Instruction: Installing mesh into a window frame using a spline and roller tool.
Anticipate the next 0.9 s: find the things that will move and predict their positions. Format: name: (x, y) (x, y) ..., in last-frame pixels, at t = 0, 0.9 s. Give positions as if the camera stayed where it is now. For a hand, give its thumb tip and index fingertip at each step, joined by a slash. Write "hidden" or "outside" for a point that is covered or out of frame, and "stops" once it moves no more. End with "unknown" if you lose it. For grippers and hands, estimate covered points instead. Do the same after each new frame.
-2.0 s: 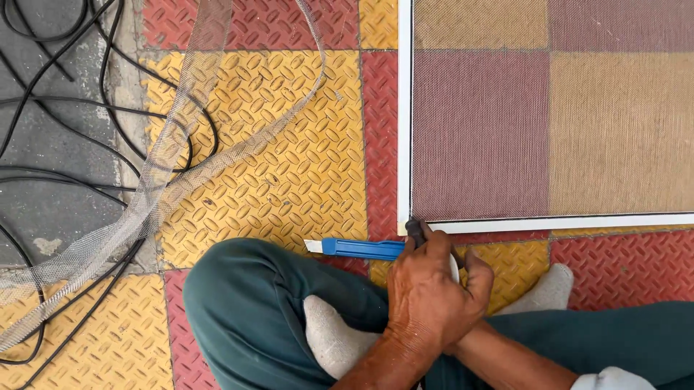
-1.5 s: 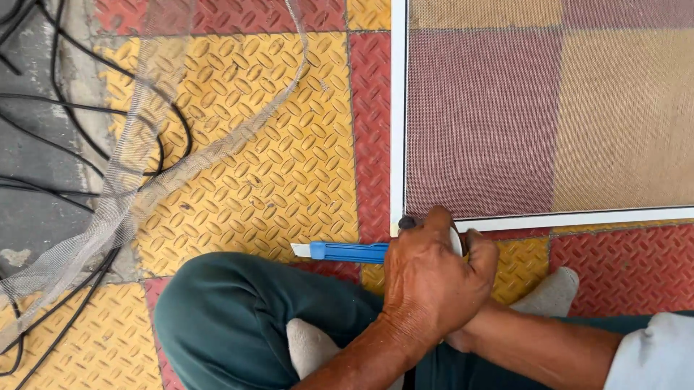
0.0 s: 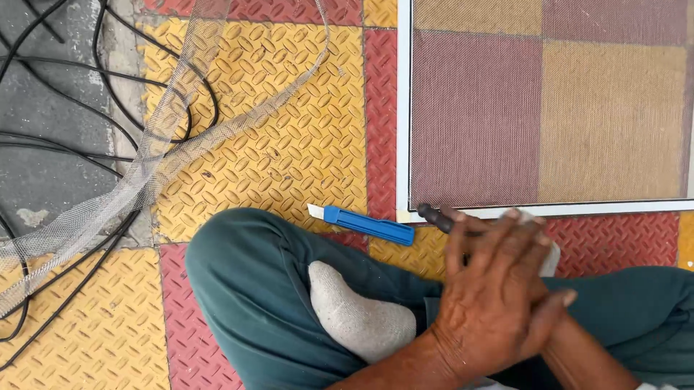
black spline roller with two white wheels: (466, 224) (466, 249)
left hand: (572, 307)/(547, 247) (499, 250)/(461, 223)
right hand: (469, 219)/(448, 206) (438, 280)/(433, 268)

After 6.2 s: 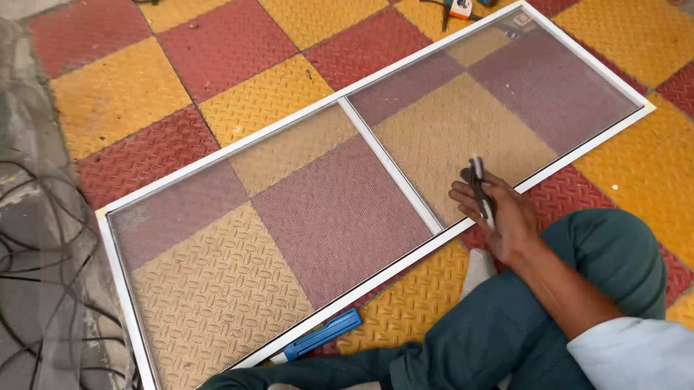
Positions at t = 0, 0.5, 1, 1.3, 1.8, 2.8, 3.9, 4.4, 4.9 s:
black spline roller with two white wheels: (479, 193) (528, 190) (581, 272) (572, 327) (552, 270) (459, 213) (460, 218) (445, 205) (450, 216)
long black rubber spline cord: (54, 276) (132, 323) (224, 294) (214, 301) (380, 234) (248, 234) (271, 252) (274, 254) (270, 265)
right hand: (484, 187)/(470, 174) (509, 204)/(502, 185) (550, 284)/(528, 269) (538, 358)/(526, 339) (518, 287)/(512, 276) (468, 216)/(458, 211) (451, 227)/(448, 225) (442, 217)/(443, 221) (441, 224)/(446, 232)

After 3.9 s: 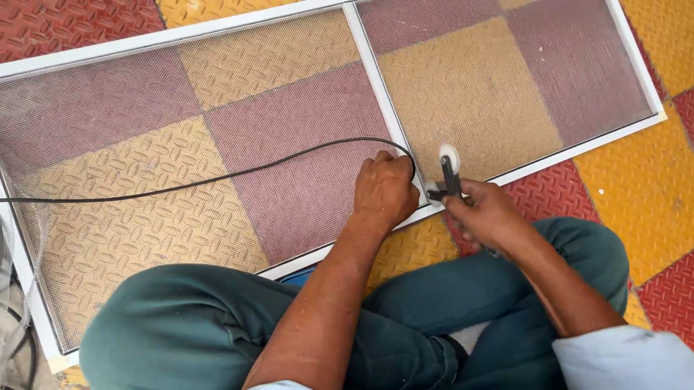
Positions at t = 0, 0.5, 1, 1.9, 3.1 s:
black spline roller with two white wheels: (453, 191) (442, 172) (445, 187) (391, 55) (391, 27)
long black rubber spline cord: (201, 182) (204, 185) (195, 197) (174, 188) (170, 190)
left hand: (406, 185)/(403, 177) (405, 178)/(401, 168) (396, 158)/(389, 143) (393, 164)/(383, 138) (405, 172)/(391, 155)
right hand: (441, 199)/(435, 195) (435, 186)/(432, 190) (432, 193)/(433, 203) (381, 66)/(375, 59) (378, 38)/(374, 36)

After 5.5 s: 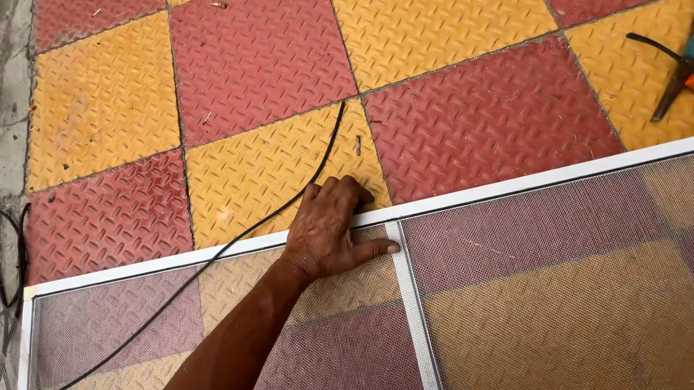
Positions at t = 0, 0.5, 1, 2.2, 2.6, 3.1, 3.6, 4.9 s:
blue-headed hammer with wooden handle: hidden hidden hidden (388, 255) (386, 250) (378, 252) (385, 254) (395, 221)
left hand: (396, 249)/(364, 202) (399, 272)/(364, 166) (392, 267)/(356, 168) (394, 268)/(355, 167) (391, 268)/(354, 166) (392, 266)/(357, 165) stops

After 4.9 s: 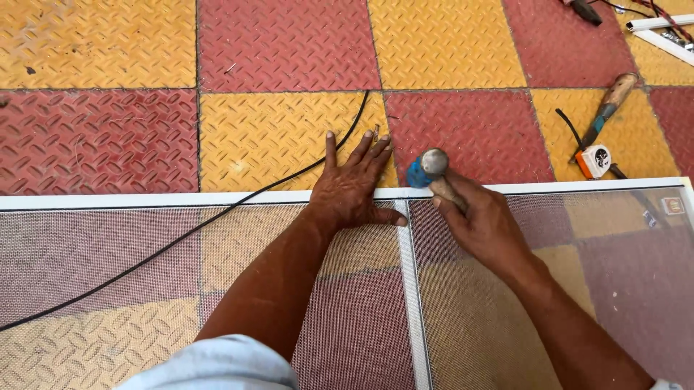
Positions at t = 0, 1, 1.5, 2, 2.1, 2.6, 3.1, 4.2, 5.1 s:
black spline roller with two white wheels: hidden hidden hidden outside outside outside outside outside (427, 236)
blue-headed hammer with wooden handle: (441, 186) hidden hidden outside outside stops
left hand: (405, 234)/(387, 146) (403, 222)/(403, 160) (397, 232)/(407, 209) outside outside outside outside/(386, 376) outside/(392, 355) outside/(395, 332)

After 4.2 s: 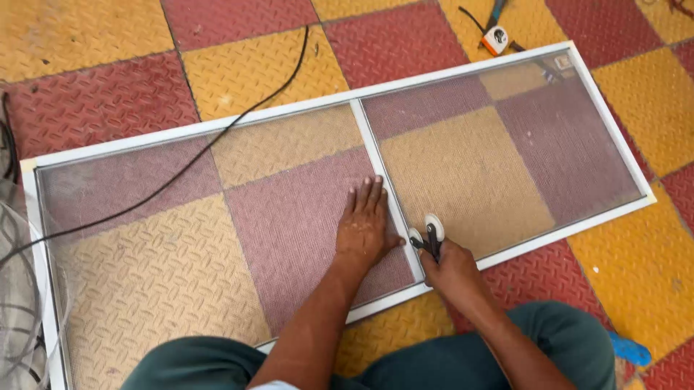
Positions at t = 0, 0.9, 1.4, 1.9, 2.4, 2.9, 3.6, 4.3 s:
black spline roller with two white wheels: (433, 245) (383, 105) (489, 248) (508, 239) (531, 229) (483, 247) (466, 256) (503, 257)
long black rubber spline cord: (152, 196) (152, 196) (152, 196) (194, 183) (220, 213) (288, 234) (256, 250) (248, 248)
left hand: (403, 245)/(382, 187) (403, 237)/(381, 181) (390, 181)/(374, 161) (324, 76)/(315, 70) (384, 148)/(385, 143) (455, 236)/(450, 228) (431, 248)/(417, 239) (431, 255)/(422, 229)
right hand: (423, 252)/(429, 256) (374, 120)/(381, 129) (466, 253)/(462, 244) unknown

